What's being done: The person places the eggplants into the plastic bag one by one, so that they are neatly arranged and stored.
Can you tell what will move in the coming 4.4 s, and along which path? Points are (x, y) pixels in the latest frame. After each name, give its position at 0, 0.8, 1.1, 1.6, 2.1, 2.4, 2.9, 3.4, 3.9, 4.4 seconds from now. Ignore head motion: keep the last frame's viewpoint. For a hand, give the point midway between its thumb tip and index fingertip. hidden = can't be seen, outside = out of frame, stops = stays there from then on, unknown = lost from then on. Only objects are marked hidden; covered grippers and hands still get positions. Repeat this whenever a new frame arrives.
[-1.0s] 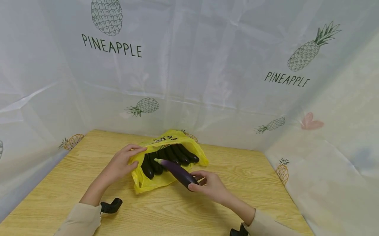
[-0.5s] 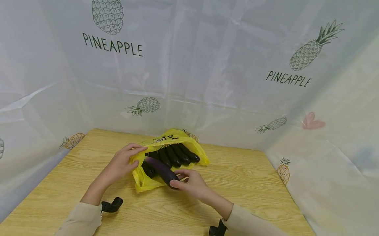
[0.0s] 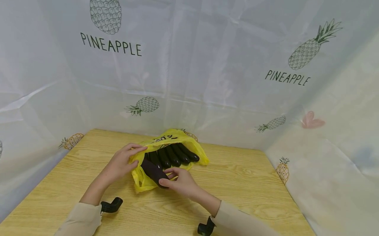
dark purple eggplant: (153, 172) (148, 171) (147, 170) (145, 170) (142, 169) stops
right hand: (161, 179) (151, 178) (148, 176) (146, 177) (142, 174) (142, 174) (140, 174) (140, 174) (138, 177) (139, 177)

